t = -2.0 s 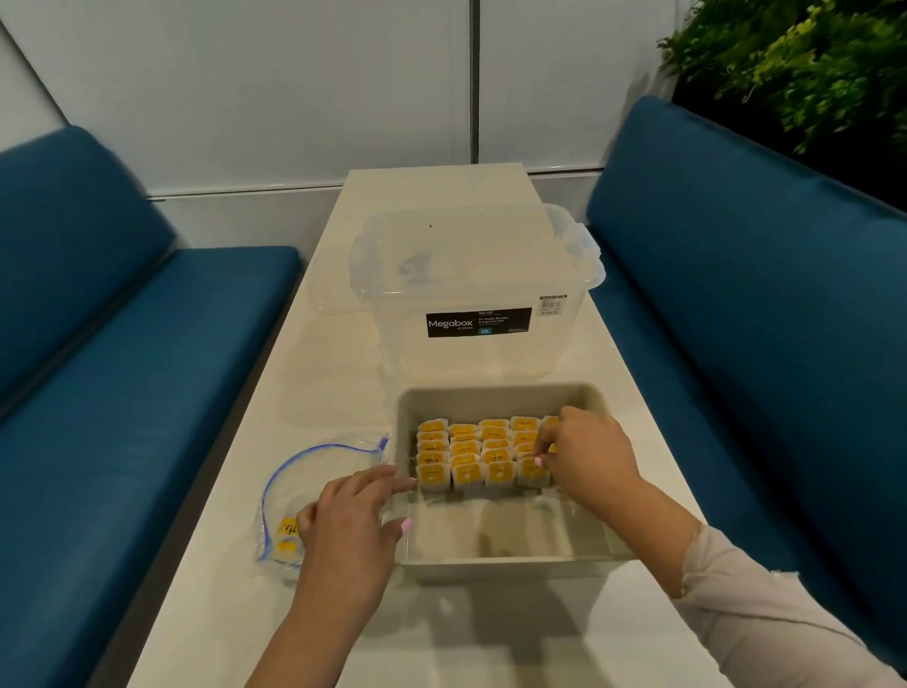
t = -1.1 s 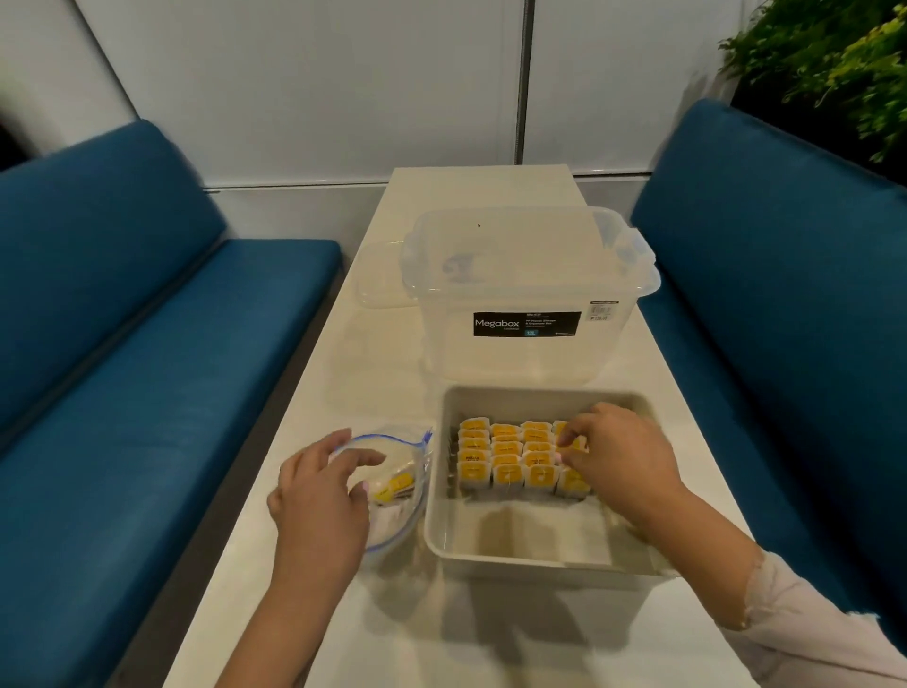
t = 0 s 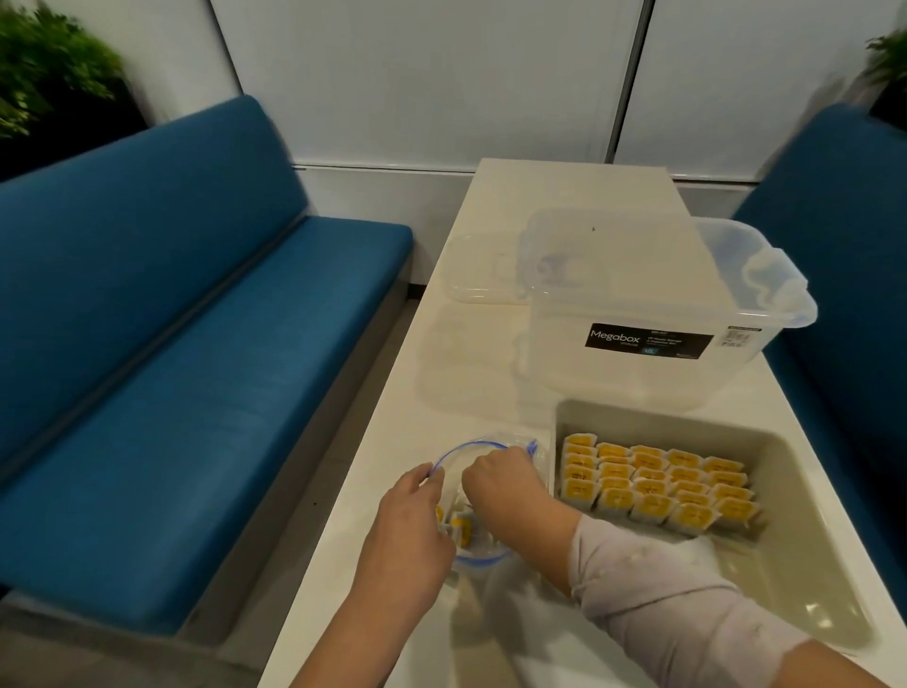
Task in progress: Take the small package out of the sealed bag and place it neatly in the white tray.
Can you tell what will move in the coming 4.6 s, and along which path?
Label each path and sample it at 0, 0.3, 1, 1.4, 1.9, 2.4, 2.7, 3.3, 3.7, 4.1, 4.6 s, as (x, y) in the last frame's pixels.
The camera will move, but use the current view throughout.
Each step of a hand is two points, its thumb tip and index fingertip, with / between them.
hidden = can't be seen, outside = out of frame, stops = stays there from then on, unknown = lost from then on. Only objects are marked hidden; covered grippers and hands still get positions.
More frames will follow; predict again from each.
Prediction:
clear zip bag with blue seal: (472, 511) (472, 509) (475, 512) (501, 516) stops
tea bag with yellow tag: hidden hidden hidden (465, 473) (471, 454) (488, 460) (520, 469) (708, 478) (774, 526) (753, 533) (742, 535)
tea bag with yellow tag: hidden hidden hidden (461, 476) (465, 457) (478, 464) (501, 469) (585, 480) stops
left hand: (433, 519)/(442, 450) (437, 520)/(443, 451) (442, 514)/(440, 450) (441, 481)/(453, 457) (461, 473)/(474, 440) (480, 465)/(502, 457) (505, 472)/(523, 457) (573, 471)/(596, 470) (582, 469)/(608, 469) (577, 474)/(596, 469) (577, 472)/(593, 466)
right hand: (481, 485)/(481, 482) (484, 483)/(484, 482) (476, 474)/(482, 471) (470, 461)/(473, 461) (472, 439)/(467, 434) (486, 454)/(487, 416) (514, 442)/(523, 441) (711, 457)/(718, 456) (788, 514)/(796, 515) (763, 497)/(765, 499) (749, 492)/(752, 487)

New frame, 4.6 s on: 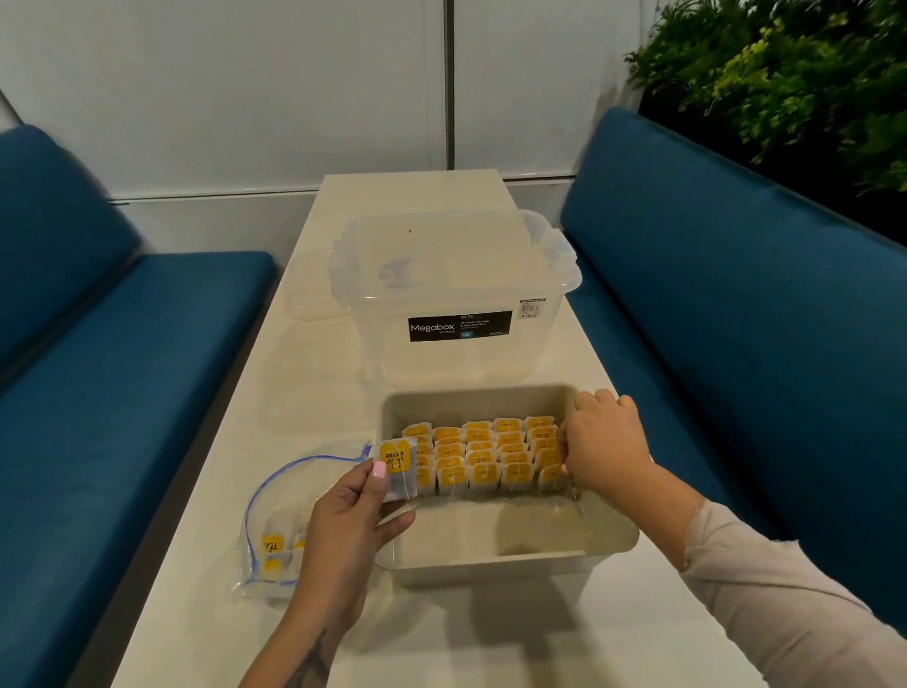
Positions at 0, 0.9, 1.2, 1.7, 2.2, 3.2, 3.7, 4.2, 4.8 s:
clear zip bag with blue seal: (289, 522) (289, 522) (289, 522) (289, 522) (289, 522) (289, 522) (247, 552) (234, 545) (254, 548)
tea bag with yellow tag: (397, 467) (394, 462) (406, 458) (425, 460) (416, 486) stops
left hand: (382, 462)/(402, 452) (377, 455)/(400, 448) (394, 453)/(420, 445) (375, 510)/(371, 459) (387, 534)/(383, 483) (277, 498)/(298, 488) (237, 576)/(264, 500) (233, 597)/(248, 515) (257, 577)/(272, 538)
right hand: (553, 440)/(558, 435) (540, 446)/(544, 434) (421, 423)/(423, 420) (417, 436)/(422, 434) (414, 464)/(419, 464) (405, 459)/(412, 456) (281, 527)/(280, 518) (264, 577)/(263, 578) (254, 555)/(244, 538)

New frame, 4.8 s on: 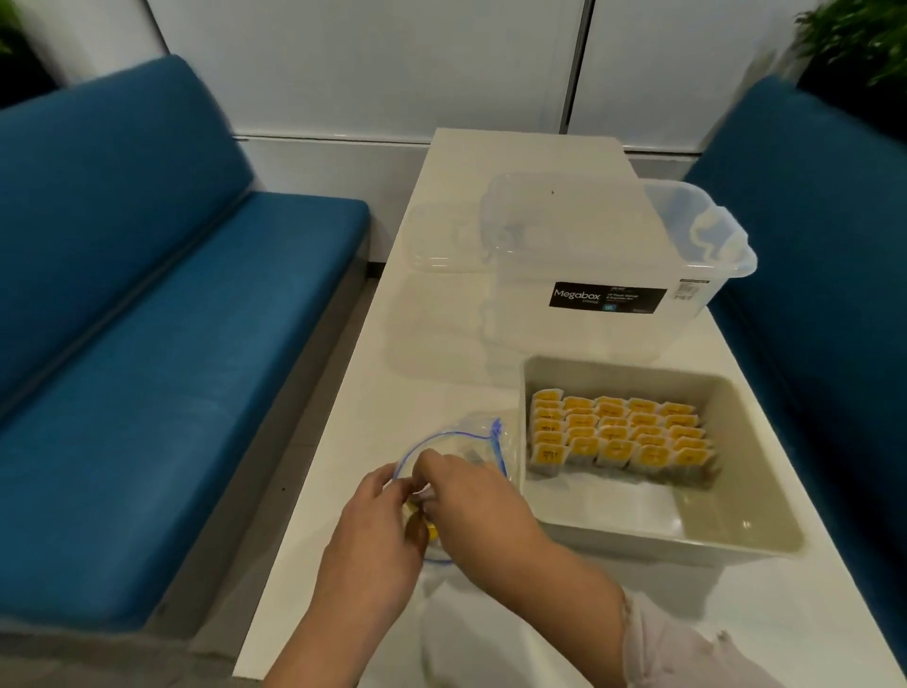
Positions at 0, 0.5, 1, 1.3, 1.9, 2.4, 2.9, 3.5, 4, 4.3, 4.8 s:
clear zip bag with blue seal: (456, 475) (482, 503) (482, 503) (482, 503) (482, 503) (482, 503) (482, 503) (482, 503) (482, 503) (482, 503) (465, 481)
tea bag with yellow tag: (422, 494) (465, 502) (489, 443) (508, 441) (539, 400) (599, 415) (601, 452) (585, 462) stops
left hand: (418, 502)/(427, 470) (458, 492)/(455, 487) (476, 430)/(480, 419) (506, 418)/(491, 375) (545, 393)/(537, 381) (604, 426)/(597, 387) (555, 487)/(549, 424) (554, 485)/(545, 425) (426, 453)/(458, 447) (423, 495)/(442, 447) (407, 507)/(425, 443)
right hand: (423, 482)/(411, 465) (473, 477)/(461, 458) (495, 450)/(493, 435) (504, 424)/(505, 412) (583, 358)/(577, 342) (601, 393)/(610, 397) (603, 430)/(601, 427) (585, 435)/(585, 433) (588, 427)/(595, 420) (482, 454)/(473, 445) (420, 503)/(417, 488)

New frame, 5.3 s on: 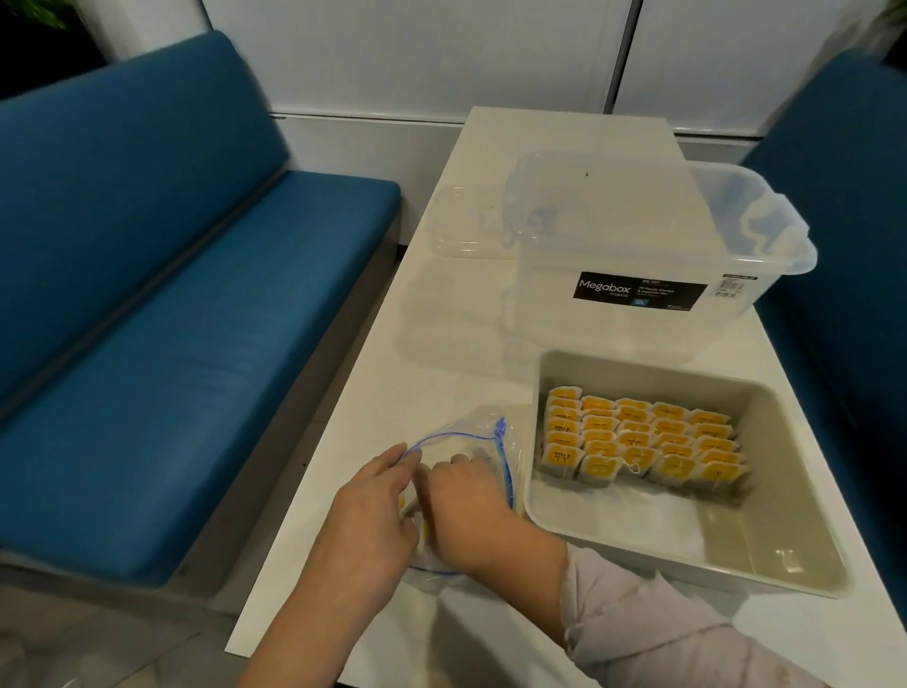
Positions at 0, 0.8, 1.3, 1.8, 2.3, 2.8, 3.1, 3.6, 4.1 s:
clear zip bag with blue seal: (456, 485) (453, 510) (497, 488) (497, 488) (497, 488) (497, 488) (497, 488) (460, 501) (458, 489)
tea bag with yellow tag: hidden (448, 487) (474, 446) (634, 428) (652, 471) (638, 475) stops
left hand: (404, 505)/(420, 437) (408, 505)/(420, 437) (476, 463)/(464, 472) (534, 487)/(519, 429) (545, 495)/(528, 432) (545, 501)/(529, 439) (514, 481)/(524, 450) (402, 492)/(426, 432) (396, 494)/(425, 430)
right hand: (425, 504)/(419, 466) (429, 475)/(437, 466) (474, 427)/(480, 428) (643, 419)/(652, 419) (664, 456)/(659, 453) (642, 458)/(642, 457) (637, 461)/(640, 452) (498, 450)/(492, 440) (429, 502)/(427, 493)

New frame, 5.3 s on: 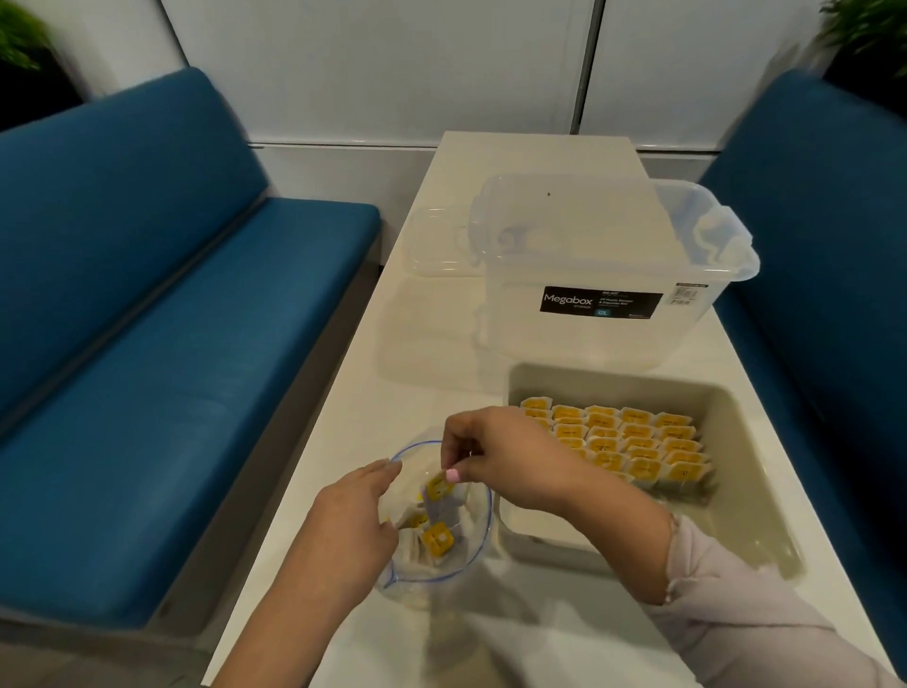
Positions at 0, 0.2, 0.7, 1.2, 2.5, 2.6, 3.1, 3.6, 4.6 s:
clear zip bag with blue seal: (437, 518) (442, 514) (454, 503) (460, 504) (439, 503) (435, 502) (435, 502) (441, 520) (476, 489)
tea bag with yellow tag: (441, 495) (480, 470) (656, 439) (659, 484) (650, 484) stops
tea bag with yellow tag: hidden hidden hidden hidden hidden hidden hidden (440, 494) (447, 425)
left hand: (384, 512)/(400, 446) (392, 512)/(405, 447) (399, 512)/(414, 447) (406, 521)/(415, 453) (391, 514)/(421, 452) (390, 512)/(415, 443) (387, 514)/(410, 445) (434, 513)/(425, 454) (464, 460)/(429, 399)
right hand: (444, 470)/(441, 467) (481, 448)/(460, 447) (665, 421)/(669, 423) (664, 457)/(665, 454) (437, 496)/(423, 499) (427, 502)/(426, 504) (425, 503)/(420, 499) (431, 466)/(428, 463) (452, 401)/(456, 398)

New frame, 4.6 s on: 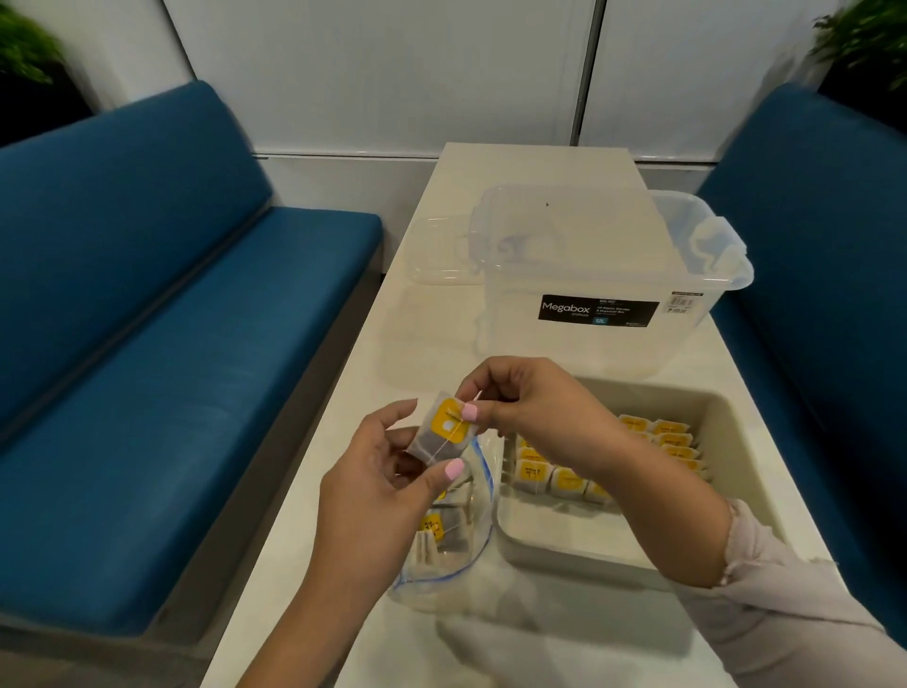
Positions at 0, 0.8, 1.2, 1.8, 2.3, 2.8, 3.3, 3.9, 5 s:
clear zip bag with blue seal: (446, 525) (446, 525) (446, 525) (446, 525) (446, 525) (446, 525) (446, 525) (425, 502) (413, 496)
tea bag with yellow tag: (444, 430) (467, 420) (564, 423) (710, 494) (688, 500) stops
left hand: (461, 465)/(427, 404) (466, 442)/(454, 418) (531, 476)/(536, 433) (516, 523)/(542, 482) (517, 519)/(536, 477) (522, 512)/(537, 468) (406, 469)/(442, 459) (381, 516)/(407, 447) (373, 515)/(396, 449)
right hand: (449, 406)/(453, 403) (477, 400)/(472, 384) (574, 411)/(580, 406) (715, 466)/(708, 467) (685, 471)/(686, 470) (677, 469)/(680, 462) (634, 455)/(637, 442) (423, 483)/(408, 478) (389, 528)/(398, 511)

